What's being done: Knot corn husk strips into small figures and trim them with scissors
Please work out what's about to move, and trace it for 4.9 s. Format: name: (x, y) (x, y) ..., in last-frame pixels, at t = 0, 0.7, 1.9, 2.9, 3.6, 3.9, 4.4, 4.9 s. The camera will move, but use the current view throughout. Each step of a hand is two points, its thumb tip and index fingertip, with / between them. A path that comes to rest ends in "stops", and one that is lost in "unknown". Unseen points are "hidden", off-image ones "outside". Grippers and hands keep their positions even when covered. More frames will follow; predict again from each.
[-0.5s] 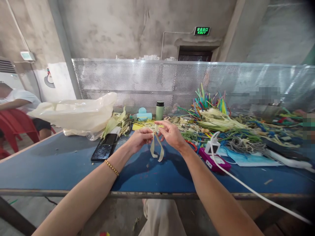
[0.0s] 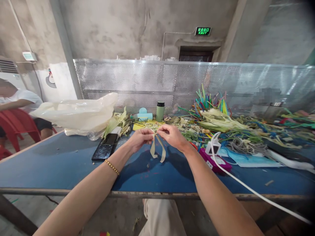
knotted pale corn husk strip: (156, 138) (154, 132) (154, 136) (153, 133) (150, 134) (145, 133) (152, 130) (156, 133)
left hand: (156, 137)/(154, 137) (153, 131)/(150, 131) (155, 136)/(152, 136) (149, 130)/(147, 130) (150, 128)/(147, 129) (147, 127)/(144, 128) (152, 129)/(150, 129) (157, 136)/(156, 134)
right hand: (157, 132)/(159, 135) (166, 130)/(166, 129) (156, 134)/(158, 137) (160, 130)/(160, 134) (148, 136)/(149, 139) (145, 144)/(147, 147) (159, 123)/(158, 131) (158, 126)/(157, 129)

